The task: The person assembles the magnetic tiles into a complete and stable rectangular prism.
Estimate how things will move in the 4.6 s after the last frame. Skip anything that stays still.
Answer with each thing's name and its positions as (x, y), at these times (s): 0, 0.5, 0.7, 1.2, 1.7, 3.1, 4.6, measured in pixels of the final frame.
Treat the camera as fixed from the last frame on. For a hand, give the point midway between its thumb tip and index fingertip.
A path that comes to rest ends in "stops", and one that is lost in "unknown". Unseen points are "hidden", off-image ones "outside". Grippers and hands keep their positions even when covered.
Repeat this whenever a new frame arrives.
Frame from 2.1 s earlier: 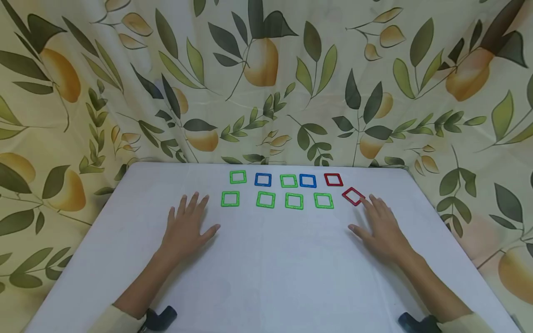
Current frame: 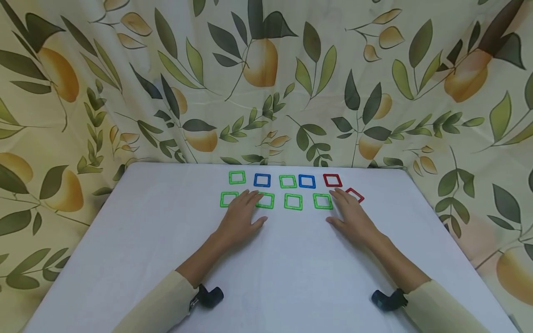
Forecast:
green square magnetic tile: (323, 201) (323, 201) (323, 201) (323, 201) (323, 201) (316, 204) (310, 206)
left hand: (274, 206) (281, 205) (285, 205) (290, 202) (296, 201) stops
right hand: (337, 205) (335, 202) (335, 201) (332, 200) (330, 200) (322, 204) (317, 207)

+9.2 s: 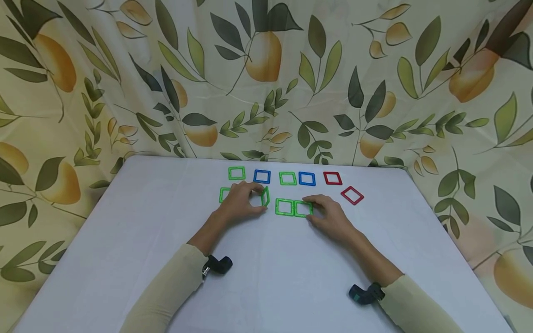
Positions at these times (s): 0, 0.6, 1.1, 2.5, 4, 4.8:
right hand: (314, 208) (309, 207) (309, 207) (309, 208) (335, 193) (357, 191)

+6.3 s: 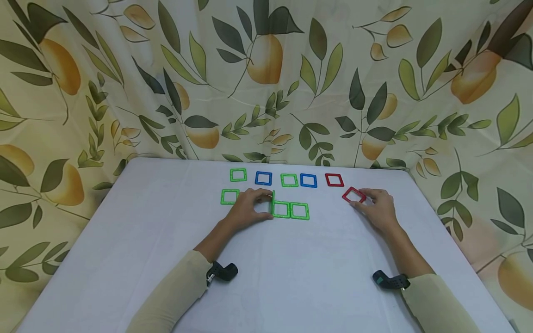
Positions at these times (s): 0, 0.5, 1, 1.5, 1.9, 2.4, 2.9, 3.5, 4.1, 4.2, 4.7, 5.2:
red square magnetic tile: (354, 196) (353, 196) (351, 196) (350, 197) (346, 197) (336, 200) (325, 202) (313, 205) (304, 206) (301, 206) (294, 208) (289, 208)
right hand: (365, 197) (364, 195) (368, 196) (367, 197) (363, 198) (353, 201) (342, 203) (329, 206) (319, 207) (317, 207) (310, 208) (305, 208)

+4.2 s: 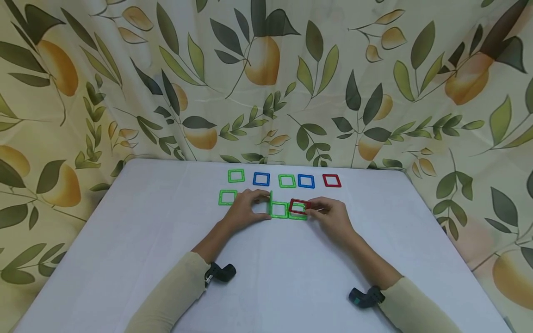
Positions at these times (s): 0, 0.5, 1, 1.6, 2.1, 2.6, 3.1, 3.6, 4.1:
red square magnetic tile: (299, 206) (292, 208) (286, 208) (282, 210) stops
right hand: (314, 207) (308, 208) (303, 208) (299, 210) (297, 211) (298, 213) (298, 213) (300, 213) (305, 208)

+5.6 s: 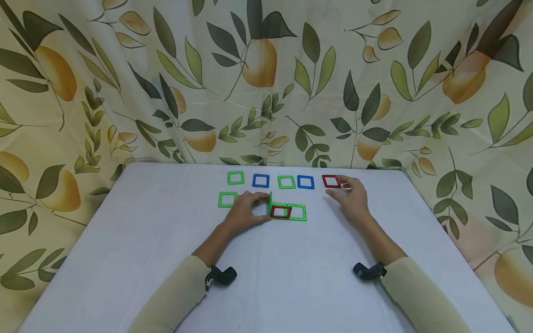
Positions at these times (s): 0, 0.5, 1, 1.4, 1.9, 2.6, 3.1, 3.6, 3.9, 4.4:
red square magnetic tile: (331, 181) (331, 181) (331, 181) (331, 181) (331, 181) (333, 181) (330, 182) (328, 183) (326, 185) (320, 190)

